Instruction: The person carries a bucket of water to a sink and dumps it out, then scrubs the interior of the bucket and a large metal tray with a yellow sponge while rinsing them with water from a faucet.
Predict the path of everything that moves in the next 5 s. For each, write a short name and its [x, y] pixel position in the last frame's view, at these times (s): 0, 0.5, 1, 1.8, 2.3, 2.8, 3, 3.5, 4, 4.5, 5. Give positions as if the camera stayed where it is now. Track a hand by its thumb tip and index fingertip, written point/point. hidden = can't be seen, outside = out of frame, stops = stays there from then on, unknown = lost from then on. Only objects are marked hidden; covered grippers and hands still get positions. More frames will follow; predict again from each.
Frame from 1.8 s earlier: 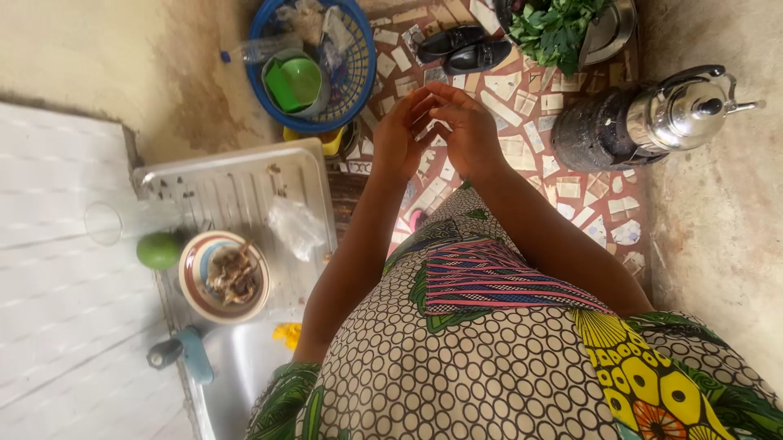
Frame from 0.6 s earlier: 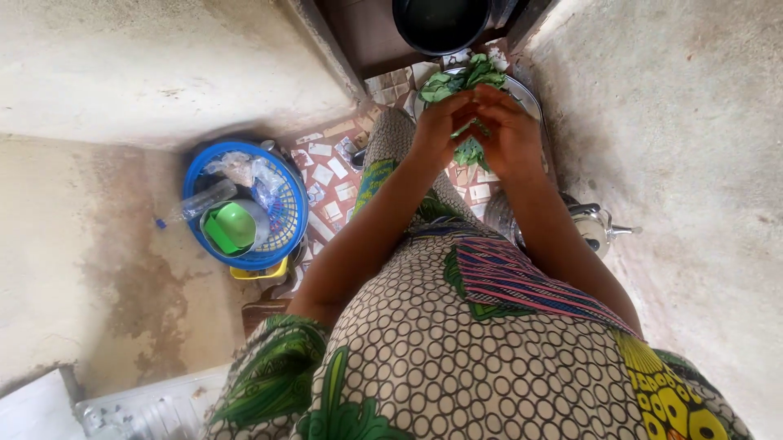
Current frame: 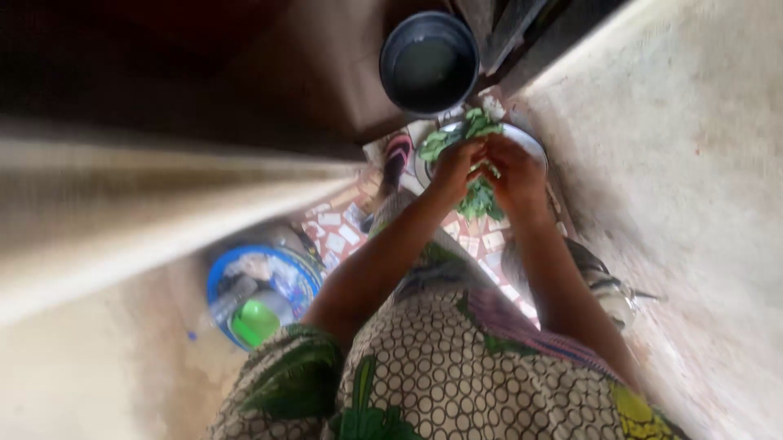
black plastic basin: [429, 65] [429, 65] [433, 80] [440, 94] [433, 72] [426, 117] [444, 127] [545, 150] [576, 216] [544, 318] outside
left hand: [477, 141]/[484, 138] [418, 72]/[421, 71] [395, 61]/[390, 63] [382, 58]/[384, 65] [346, 18]/[353, 20] [341, 26]/[344, 33] [363, 38]/[363, 42] [460, 63]/[463, 63] [627, 101]/[629, 105] [701, 330]/[692, 329] outside
right hand: [501, 148]/[491, 137] [443, 76]/[444, 71] [455, 78]/[455, 73] [458, 73]/[459, 66] [459, 84]/[460, 82] [474, 123]/[477, 118] [495, 157]/[494, 152] [578, 252]/[585, 244] [554, 337]/[570, 339] [500, 436]/[506, 436] outside

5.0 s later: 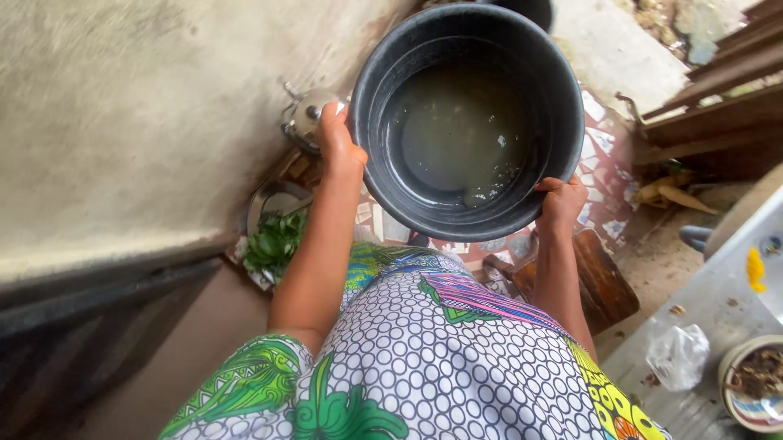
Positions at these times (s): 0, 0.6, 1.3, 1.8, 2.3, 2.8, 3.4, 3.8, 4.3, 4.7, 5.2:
black plastic basin: [466, 122] [634, 86] outside outside outside outside outside outside outside outside outside
left hand: [331, 103]/[356, 99] outside outside outside outside outside outside outside outside outside outside
right hand: [542, 183]/[547, 171] [672, 173]/[682, 165] outside outside outside outside outside outside outside outside outside

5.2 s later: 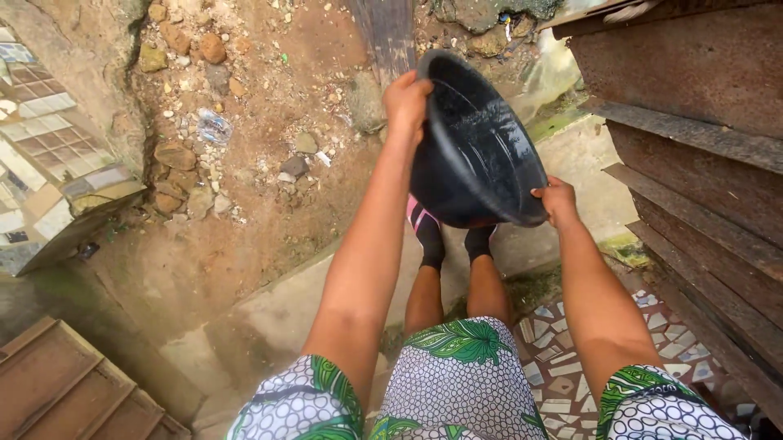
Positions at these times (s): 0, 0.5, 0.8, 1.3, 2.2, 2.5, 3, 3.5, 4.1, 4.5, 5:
black plastic basin: [477, 143] [380, 194] [446, 167] [451, 181] [551, 331] [599, 425] outside outside outside outside outside
left hand: [429, 83]/[432, 71] [296, 192]/[294, 176] [406, 112]/[395, 90] [400, 118]/[398, 108] [398, 245]/[391, 221] [480, 314]/[476, 297] outside outside outside outside unknown
right hand: [529, 190]/[531, 175] [457, 217]/[474, 193] [495, 207]/[493, 192] [504, 214]/[507, 202] [653, 407]/[705, 390] outside outside outside outside outside outside

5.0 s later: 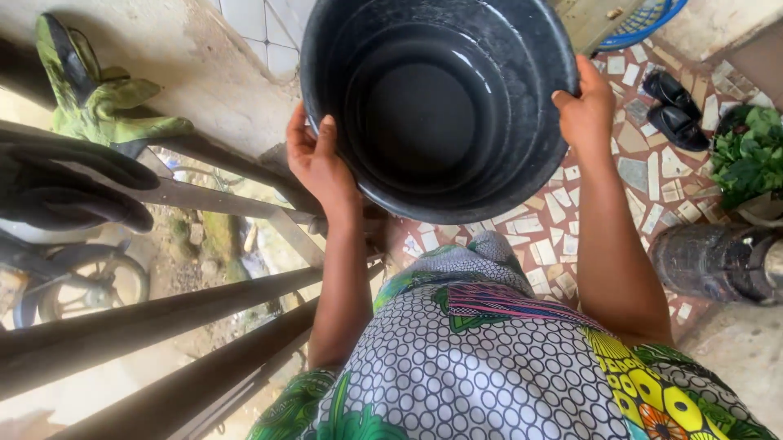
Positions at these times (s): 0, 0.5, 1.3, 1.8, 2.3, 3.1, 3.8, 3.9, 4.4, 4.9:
black plastic basin: [437, 95] [412, 37] [428, 16] [438, 25] [440, 27] [441, 27] [437, 28] [436, 32] [437, 24] [435, 13]
yellow mesh sponge: hidden hidden [479, 6] outside outside [472, 100] [471, 60] [440, 43] [370, 111] [417, 47]
left hand: [329, 120]/[309, 100] [339, 49]/[314, 29] [366, 33]/[339, 22] [369, 58]/[345, 53] [371, 62]/[346, 62] [380, 66]/[355, 57] [382, 68]/[355, 56] [380, 72]/[355, 60] [381, 73]/[353, 64] [381, 65]/[353, 57]
right hand: [555, 96]/[562, 60] [503, 59]/[494, 55] [482, 14]/outside unknown

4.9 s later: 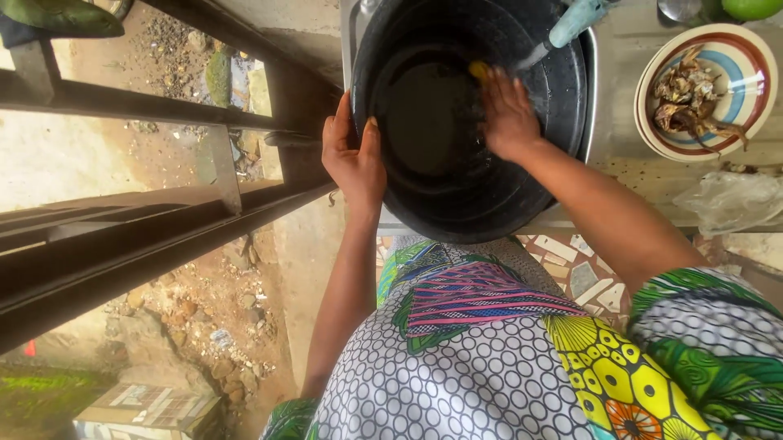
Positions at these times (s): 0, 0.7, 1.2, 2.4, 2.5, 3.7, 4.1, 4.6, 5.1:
yellow mesh sponge: [478, 71] [507, 18] [490, 106] [532, 67] [536, 97] [480, 94] [380, 149] [430, 9] outside
left hand: [372, 122]/[347, 91] [368, 120]/[344, 95] [365, 97]/[342, 66] [369, 71]/[355, 35] [368, 71]/[354, 35] [369, 71]/[351, 37] [370, 66]/[346, 37] [371, 64]/[350, 42] [375, 71]/[350, 35]
right hand: [483, 121]/[486, 84] [489, 24]/[501, 16] [495, 113]/[497, 109] [548, 87]/[556, 36] [553, 112]/[562, 67] [492, 135]/[486, 122] [396, 163]/[377, 149] [422, 48]/[434, 12] [426, 35]/outside

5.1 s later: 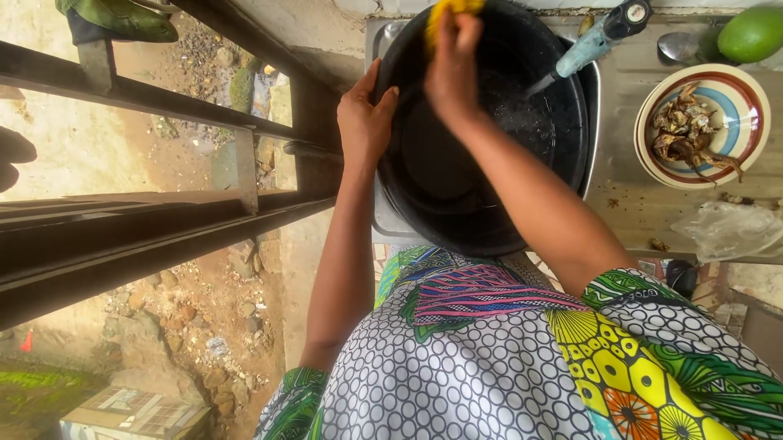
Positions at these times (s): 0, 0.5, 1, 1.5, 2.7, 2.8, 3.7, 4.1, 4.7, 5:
black plastic basin: [482, 128] [478, 132] [479, 132] [480, 132] [486, 134] [484, 133] [500, 138] [498, 162] [551, 174] [581, 201]
yellow mesh sponge: [450, 15] [505, 101] [416, 188] [458, 100] [497, 172] [497, 172] [552, 168] [524, 161] hidden hidden
left hand: [396, 83]/[376, 51] [389, 90]/[373, 57] [390, 91]/[375, 59] [392, 93]/[378, 60] [396, 94]/[384, 60] [395, 95]/[385, 59] [444, 78]/[445, 36] [552, 83]/[556, 26] [681, 204]/[736, 168] [715, 242]/[782, 219]
right hand: [444, 57]/[450, 3] [481, 114]/[493, 92] [426, 192]/[428, 188] [446, 124]/[450, 102] unknown

